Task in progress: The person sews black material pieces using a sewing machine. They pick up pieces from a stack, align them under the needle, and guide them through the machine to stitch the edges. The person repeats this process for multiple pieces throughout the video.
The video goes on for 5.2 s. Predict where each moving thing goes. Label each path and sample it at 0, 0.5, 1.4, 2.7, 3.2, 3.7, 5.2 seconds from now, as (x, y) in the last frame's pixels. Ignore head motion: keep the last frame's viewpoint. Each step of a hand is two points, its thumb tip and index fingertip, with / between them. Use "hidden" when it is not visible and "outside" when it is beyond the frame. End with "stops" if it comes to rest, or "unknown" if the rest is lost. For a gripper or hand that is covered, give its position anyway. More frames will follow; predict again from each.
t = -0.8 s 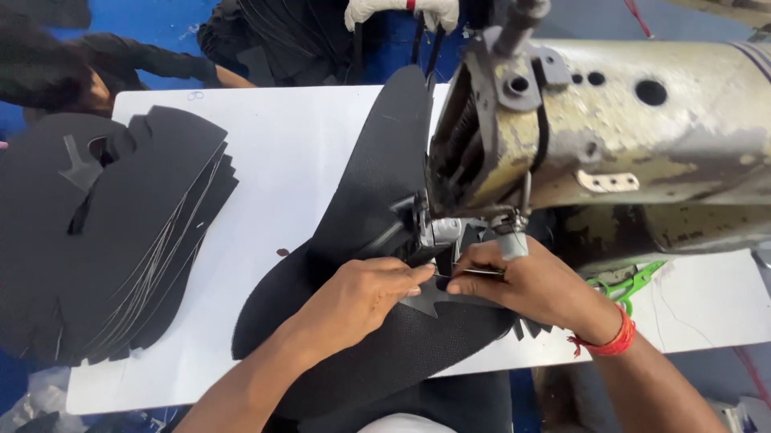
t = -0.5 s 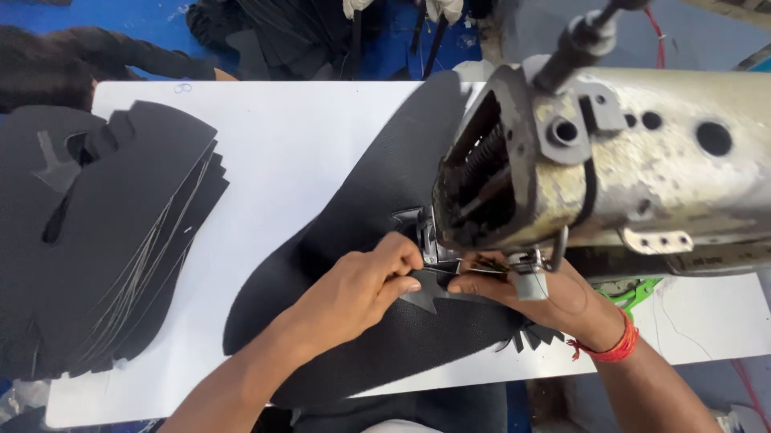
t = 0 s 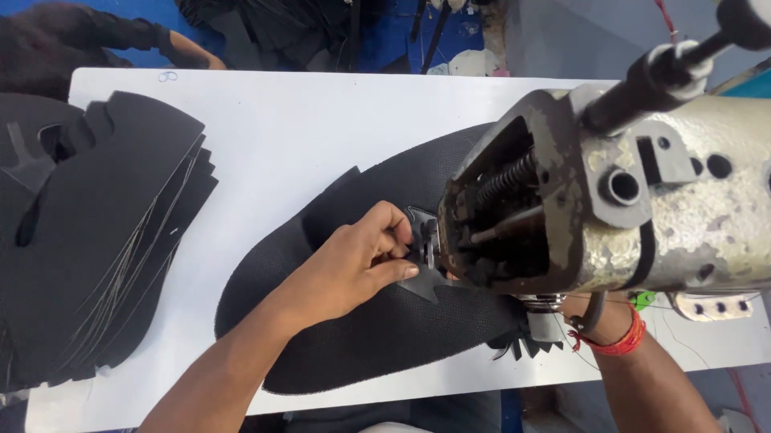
black fabric shoe-upper piece: (385, 277) (389, 263) (400, 235) (396, 242) (397, 230) (400, 226) (416, 256)
small thin metal hand tool: hidden hidden (466, 298) (499, 346) (503, 331) (496, 291) hidden
left hand: (416, 266)/(400, 247) (412, 244)/(398, 227) (396, 216)/(400, 185) (431, 315)/(416, 266) (430, 295)/(413, 246) (431, 282)/(409, 210) (440, 212)/(431, 209)
right hand: (507, 271)/(512, 219) (472, 273)/(462, 240) (432, 281)/(456, 300) (461, 330)/(461, 302) (464, 309)/(462, 283) (467, 277)/(474, 266) (495, 268)/(476, 249)

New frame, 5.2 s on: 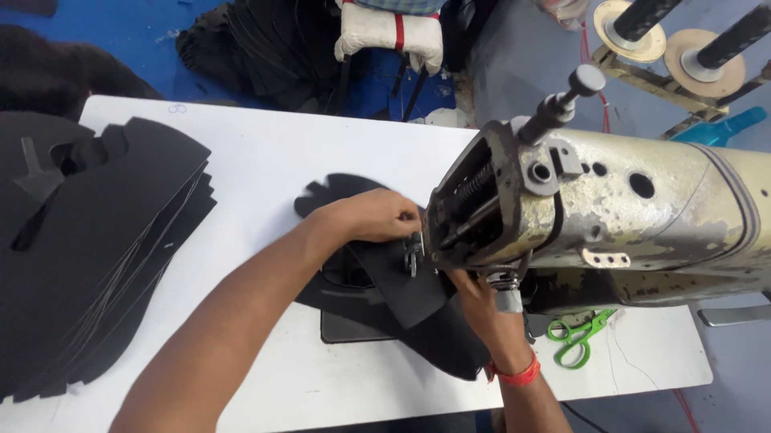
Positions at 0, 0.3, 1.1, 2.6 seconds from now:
black fabric shoe-upper piece: (398, 267) (392, 258) (360, 289) (331, 260)
left hand: (418, 229)/(410, 228) (394, 233)/(372, 241) (363, 264)/(340, 283) (319, 216)/(295, 218)
right hand: (464, 277)/(448, 260) (444, 281)/(449, 300) (459, 282)/(449, 262) (500, 290)/(495, 296)

